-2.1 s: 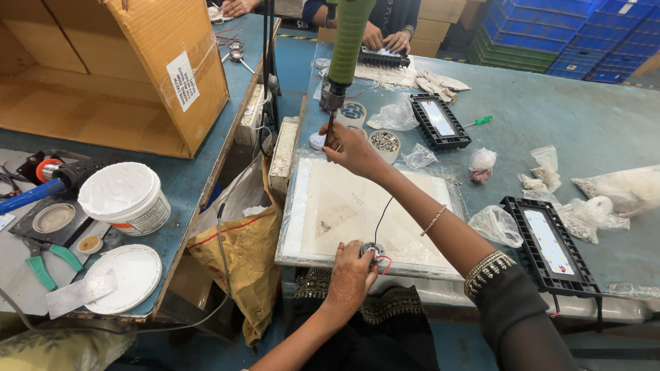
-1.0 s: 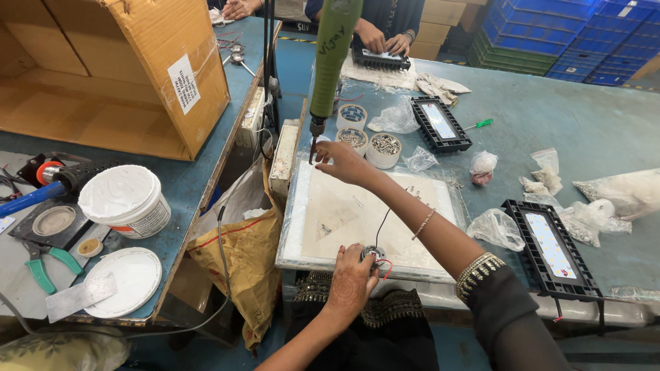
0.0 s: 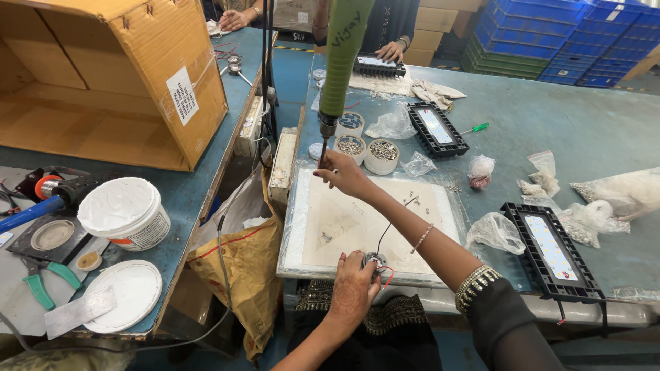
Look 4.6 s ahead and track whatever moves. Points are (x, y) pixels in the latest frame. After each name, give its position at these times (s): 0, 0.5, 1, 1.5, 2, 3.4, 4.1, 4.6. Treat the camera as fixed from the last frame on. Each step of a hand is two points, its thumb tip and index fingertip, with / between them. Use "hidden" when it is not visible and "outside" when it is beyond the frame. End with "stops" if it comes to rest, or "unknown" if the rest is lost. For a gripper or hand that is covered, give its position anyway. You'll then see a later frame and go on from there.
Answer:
green electric screwdriver: (341, 57) (355, 58) (356, 54) (360, 53) (365, 60) (485, 173) (460, 193) (451, 193)
right hand: (316, 172)/(321, 169) (331, 174)/(333, 170) (335, 166)/(342, 161) (339, 165)/(347, 162) (346, 168)/(351, 168) (514, 193)/(443, 182) (472, 213)/(425, 206) (462, 212)/(419, 203)

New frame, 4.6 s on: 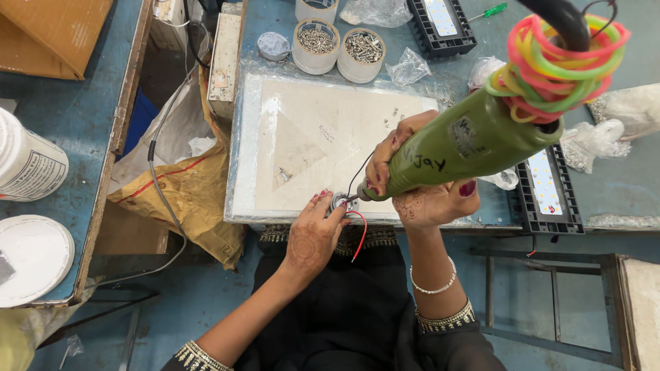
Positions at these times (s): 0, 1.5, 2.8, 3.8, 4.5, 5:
green electric screwdriver: (459, 139) (459, 135) (444, 128) (438, 122) (432, 131) (436, 128)
right hand: (474, 178)/(406, 145) (483, 172)/(410, 140) (472, 171)/(394, 141) (455, 158)/(389, 135) (449, 164)/(385, 138) (449, 161)/(386, 138)

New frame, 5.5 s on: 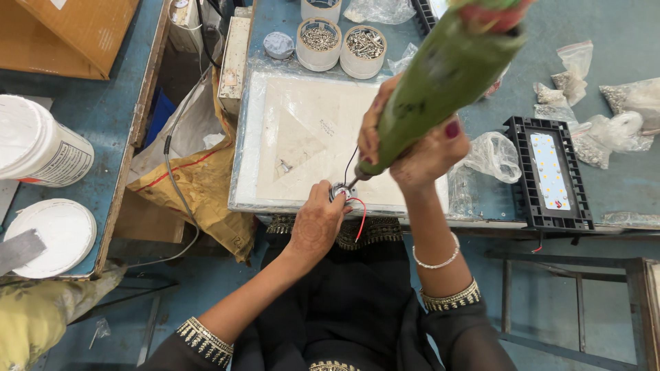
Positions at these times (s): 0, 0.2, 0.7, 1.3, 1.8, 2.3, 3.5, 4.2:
green electric screwdriver: (431, 88) (511, 52) outside outside (640, 133) (616, 139) (443, 150) (472, 119)
left hand: (349, 210)/(341, 197) (344, 206)/(342, 190) (368, 117)/(372, 112) (435, 101)/(437, 99) (436, 90)/(435, 88) (332, 103)/(331, 107) (311, 242)/(302, 208) (328, 239)/(320, 208)
right hand: (451, 114)/(386, 112) (570, 90)/(460, 73) outside/(577, 136) outside/(591, 152) outside/(566, 149) outside/(536, 173) (508, 203)/(370, 168) (540, 172)/(399, 155)

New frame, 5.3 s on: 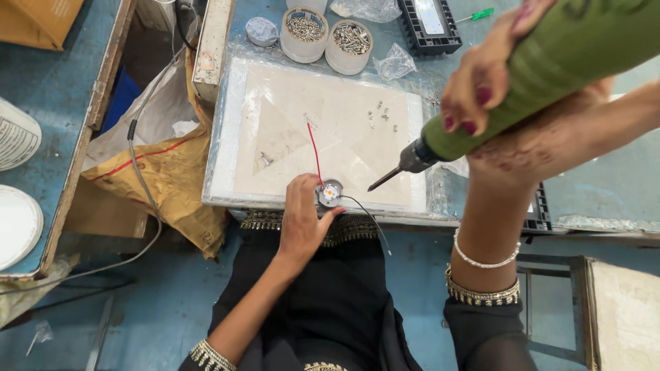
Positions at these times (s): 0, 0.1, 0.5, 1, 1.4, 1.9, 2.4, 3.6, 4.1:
green electric screwdriver: (552, 57) (538, 54) (505, 57) (486, 53) (446, 36) (436, 42) (367, 32) hidden (326, 25)
left hand: (342, 210)/(319, 178) (340, 209)/(318, 184) (329, 212)/(325, 192) (327, 211)/(326, 195) (327, 211)/(327, 193) (328, 211)/(328, 195) (329, 213)/(321, 180) stops
right hand: (611, 59)/(514, 43) (588, 74)/(496, 47) (575, 86)/(458, 81) (569, 88)/(444, 80) (545, 55)/(420, 51) (518, 45)/(410, 46) outside (337, 192)/(324, 193) (333, 193)/(326, 189)

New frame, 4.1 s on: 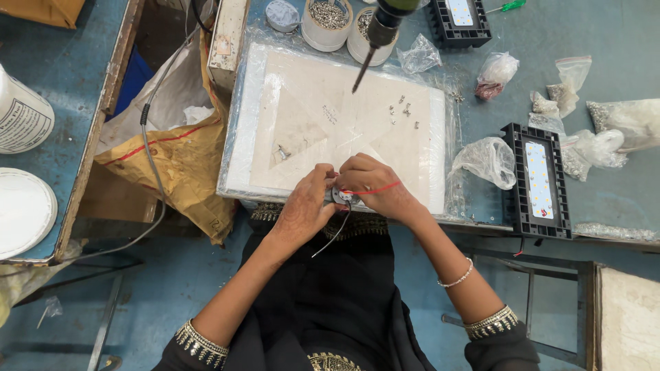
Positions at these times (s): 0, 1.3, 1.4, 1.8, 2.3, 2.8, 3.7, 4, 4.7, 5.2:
green electric screwdriver: (390, 12) (390, 12) (390, 12) (390, 12) (390, 12) outside outside outside (497, 111) (479, 140)
left hand: (338, 204)/(332, 172) (352, 205)/(332, 174) (352, 205)/(333, 175) (348, 207)/(343, 188) (343, 205)/(348, 189) (335, 203)/(347, 187) (348, 211)/(347, 195) stops
right hand: (347, 186)/(339, 182) (358, 187)/(354, 178) (357, 187)/(354, 178) (354, 189)/(358, 183) (354, 187)/(351, 179) (355, 186)/(350, 177) outside outside (529, 152)/(448, 115) (500, 177)/(433, 131)

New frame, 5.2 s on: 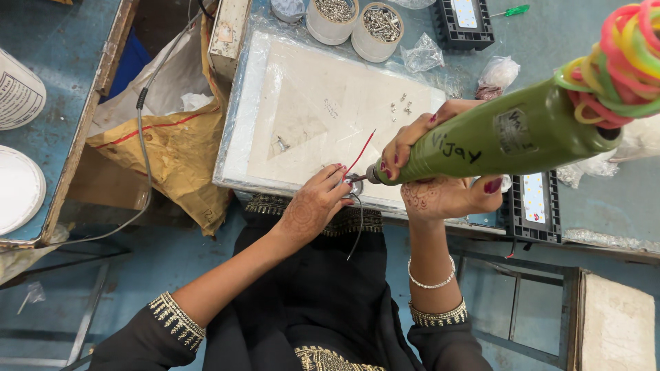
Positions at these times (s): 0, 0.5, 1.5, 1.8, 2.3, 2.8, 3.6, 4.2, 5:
green electric screwdriver: (485, 139) (467, 133) (503, 103) (555, 89) (553, 98) (546, 63) (473, 87) (470, 96) (517, 48)
left hand: (348, 203)/(348, 187) (347, 203)/(347, 188) (348, 200)/(347, 186) (357, 203)/(347, 177) (360, 196)/(336, 149) (350, 205)/(334, 161) (349, 199)/(349, 179) (353, 197)/(348, 181) (356, 193)/(350, 176)
right hand: (509, 175)/(441, 127) (487, 160)/(423, 127) (529, 140)/(441, 107) (616, 137)/(493, 102) (607, 142)/(486, 104) (646, 114)/(488, 68) (506, 119)/(428, 93) (467, 130)/(427, 96) (452, 86)/(470, 47)

